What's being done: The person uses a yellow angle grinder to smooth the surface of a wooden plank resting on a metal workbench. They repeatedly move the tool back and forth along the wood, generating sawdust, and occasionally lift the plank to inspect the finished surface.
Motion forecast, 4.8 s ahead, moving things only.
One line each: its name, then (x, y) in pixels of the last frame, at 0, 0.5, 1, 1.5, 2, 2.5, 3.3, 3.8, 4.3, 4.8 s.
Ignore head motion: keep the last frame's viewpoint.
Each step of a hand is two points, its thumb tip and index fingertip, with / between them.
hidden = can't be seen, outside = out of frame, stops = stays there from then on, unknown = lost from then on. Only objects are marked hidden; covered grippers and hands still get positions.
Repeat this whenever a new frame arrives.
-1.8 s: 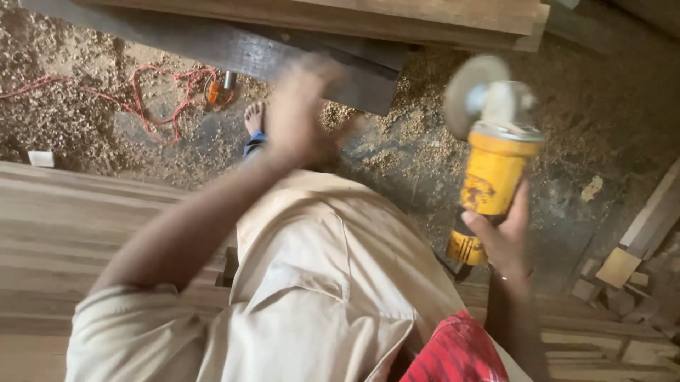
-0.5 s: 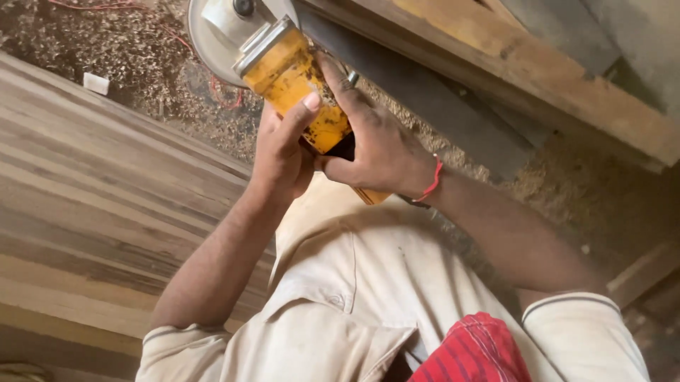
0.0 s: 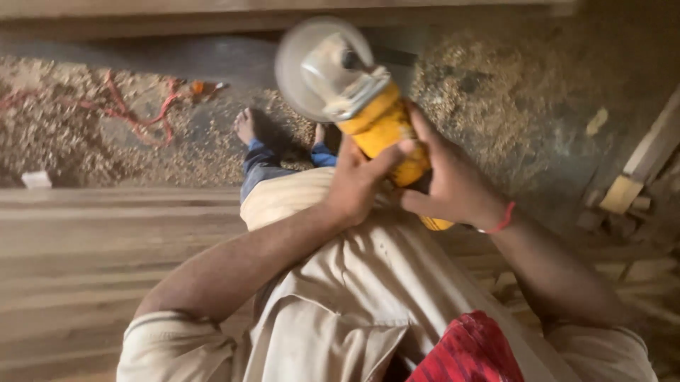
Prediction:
yellow angle grinder: (377, 125) (550, 108) (508, 115) (261, 126) (123, 142) (394, 127) (531, 136) (254, 147) (107, 207) (158, 182)
left hand: (404, 145)/(396, 118) (573, 123)/(550, 101) (530, 133)/(516, 105) (288, 140)/(280, 107) (146, 155)/(156, 123) (416, 150)/(409, 121) (549, 153)/(536, 128) (282, 161)/(273, 123) (137, 222)/(134, 179) (190, 193)/(188, 158)
right hand: (399, 193)/(411, 96) (531, 156)/(579, 85) (496, 169)/(534, 93) (300, 186)/(287, 90) (199, 197)/(124, 98) (405, 192)/(432, 105) (513, 187)/(563, 122) (290, 211)/(275, 114) (183, 244)/(121, 180) (196, 221)/(163, 152)

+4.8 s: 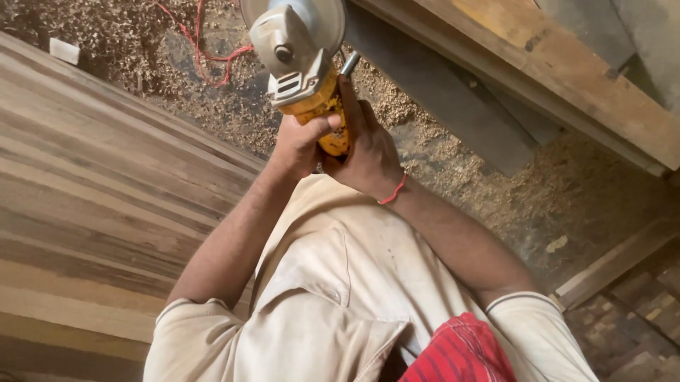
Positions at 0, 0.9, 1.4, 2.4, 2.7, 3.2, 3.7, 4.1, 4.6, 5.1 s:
yellow angle grinder: (310, 98) (490, 180) (552, 210) (415, 130) (324, 72) (459, 103) (653, 242) (633, 237) (602, 225) (471, 133)
wooden plank with tenon ends: (521, 53) (521, 53) (521, 53) (521, 53) (521, 53) (521, 53) (509, 21) (489, 13) (461, 51) (431, 67)
left hand: (334, 122)/(333, 90) (494, 213)/(495, 184) (553, 238)/(547, 195) (426, 166)/(431, 138) (340, 105)/(343, 67) (404, 112)/(429, 84) (508, 65)/outside (449, 71)/(489, 10) (430, 85)/(460, 23) (481, 155)/(481, 148)
right hand: (318, 149)/(348, 75) (469, 211)/(508, 179) (505, 225)/(552, 211) (405, 173)/(438, 122) (330, 135)/(357, 55) (422, 149)/(454, 103) (606, 248)/(640, 239) (590, 246)/(626, 236) (570, 244)/(602, 222) (445, 179)/(481, 123)

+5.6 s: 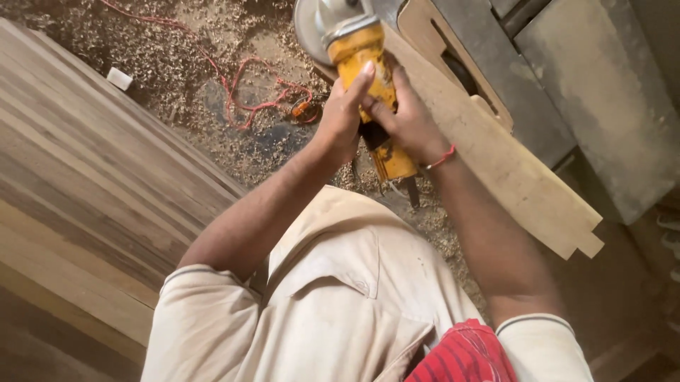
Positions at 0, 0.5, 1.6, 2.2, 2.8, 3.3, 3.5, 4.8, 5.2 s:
yellow angle grinder: (363, 72) (444, 143) (534, 236) (409, 99) (437, 141) (542, 228) (576, 259) (530, 220) (501, 168)
left hand: (369, 67)/(377, 65) (457, 144)/(459, 137) (549, 245)/(535, 234) (419, 99)/(414, 91) (447, 147)/(446, 139) (558, 239)/(544, 228) (596, 275)/(583, 265) (538, 234)/(525, 224) (512, 178)/(497, 174)
right hand: (363, 98)/(383, 48) (441, 161)/(456, 129) (529, 251)/(553, 230) (412, 129)/(425, 82) (433, 167)/(453, 125) (530, 248)/(560, 228) (563, 277)/(577, 264) (521, 242)/(547, 219) (494, 194)/(517, 162)

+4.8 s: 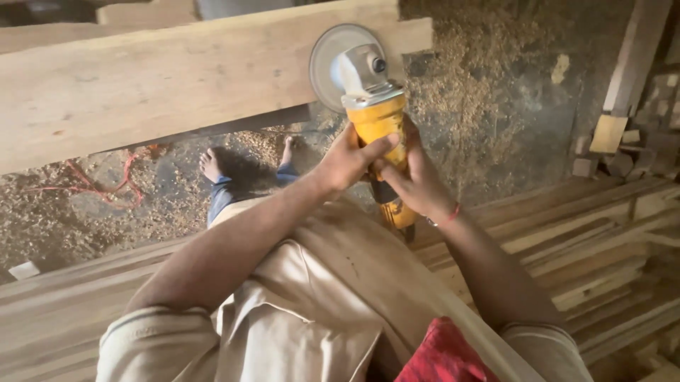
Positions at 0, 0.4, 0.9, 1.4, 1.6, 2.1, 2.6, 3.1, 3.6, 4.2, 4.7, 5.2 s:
yellow angle grinder: (378, 125) (281, 113) (30, 84) (283, 134) (365, 157) (518, 229) (534, 218) (530, 232) (539, 230) (558, 229) (557, 207) (493, 139)
wooden plank with tenon ends: (197, 83) (197, 83) (197, 83) (197, 83) (197, 83) (197, 83) (235, 58) (276, 12) outside outside outside outside
left hand: (392, 139)/(387, 123) (292, 123)/(296, 110) outside/(46, 70) (298, 151)/(306, 134) (382, 175)/(383, 153) (392, 202)/(407, 159) (292, 117)/(285, 40) (346, 51)/outside unknown
right hand: (380, 161)/(394, 112) (294, 153)/(290, 93) (68, 113)/(43, 28) (296, 178)/(298, 114) (370, 193)/(382, 141) (500, 242)/(512, 223) (513, 234)/(521, 218) (511, 243)/(517, 229) (519, 240)/(519, 231) (530, 235)/(540, 218) (536, 228)/(548, 203) (467, 181)/(485, 144)

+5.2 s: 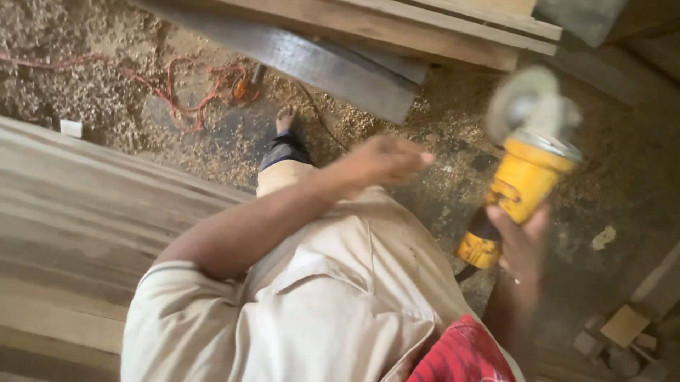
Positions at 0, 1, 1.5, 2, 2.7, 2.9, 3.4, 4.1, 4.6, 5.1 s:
yellow angle grinder: (523, 178) (252, 116) (188, 124) (390, 117) (560, 138) (484, 137) (304, 121) (267, 132) (406, 130) (376, 133)
left hand: (422, 153)/(418, 160) (268, 116)/(263, 98) (209, 127)/(210, 108) (415, 127)/(406, 101) (582, 151)/(563, 133) (508, 149)/(491, 127) (322, 128)/(313, 107) (284, 137)/(277, 114) (427, 139)/(420, 118) (398, 144)/(386, 119)
right hand: (493, 211)/(514, 182) (274, 167)/(268, 83) (222, 178)/(208, 90) (391, 167)/(419, 90) (533, 171)/(562, 141) (467, 176)/(492, 137) (317, 168)/(327, 94) (285, 174)/(288, 107) (405, 166)/(423, 117) (380, 173)/(393, 121)

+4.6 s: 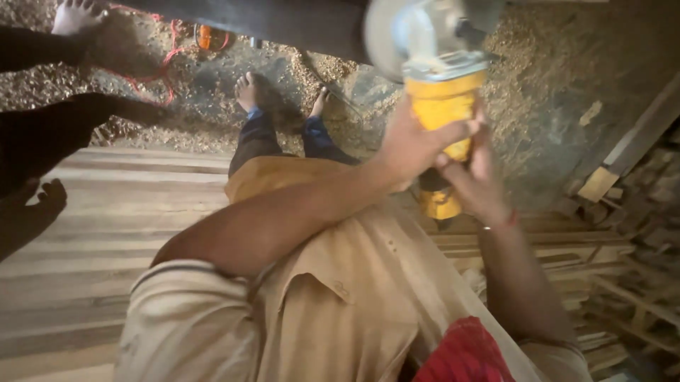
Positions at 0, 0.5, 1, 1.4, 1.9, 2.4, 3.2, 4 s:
yellow angle grinder: (442, 108) (408, 112) (116, 113) (187, 108) (521, 139) (599, 139) (403, 127) (73, 149)
left hand: (471, 126)/(461, 93) (437, 133)/(421, 93) (144, 133)/(134, 89) (221, 130)/(216, 94) (546, 163)/(537, 128) (628, 164)/(595, 128) (433, 146)/(422, 107) (107, 166)/(116, 121)
right hand: (435, 154)/(464, 92) (406, 163)/(433, 99) (192, 174)/(147, 73) (236, 176)/(217, 76) (500, 186)/(546, 130) (571, 183)/(609, 143) (404, 179)/(433, 98) (165, 222)/(105, 105)

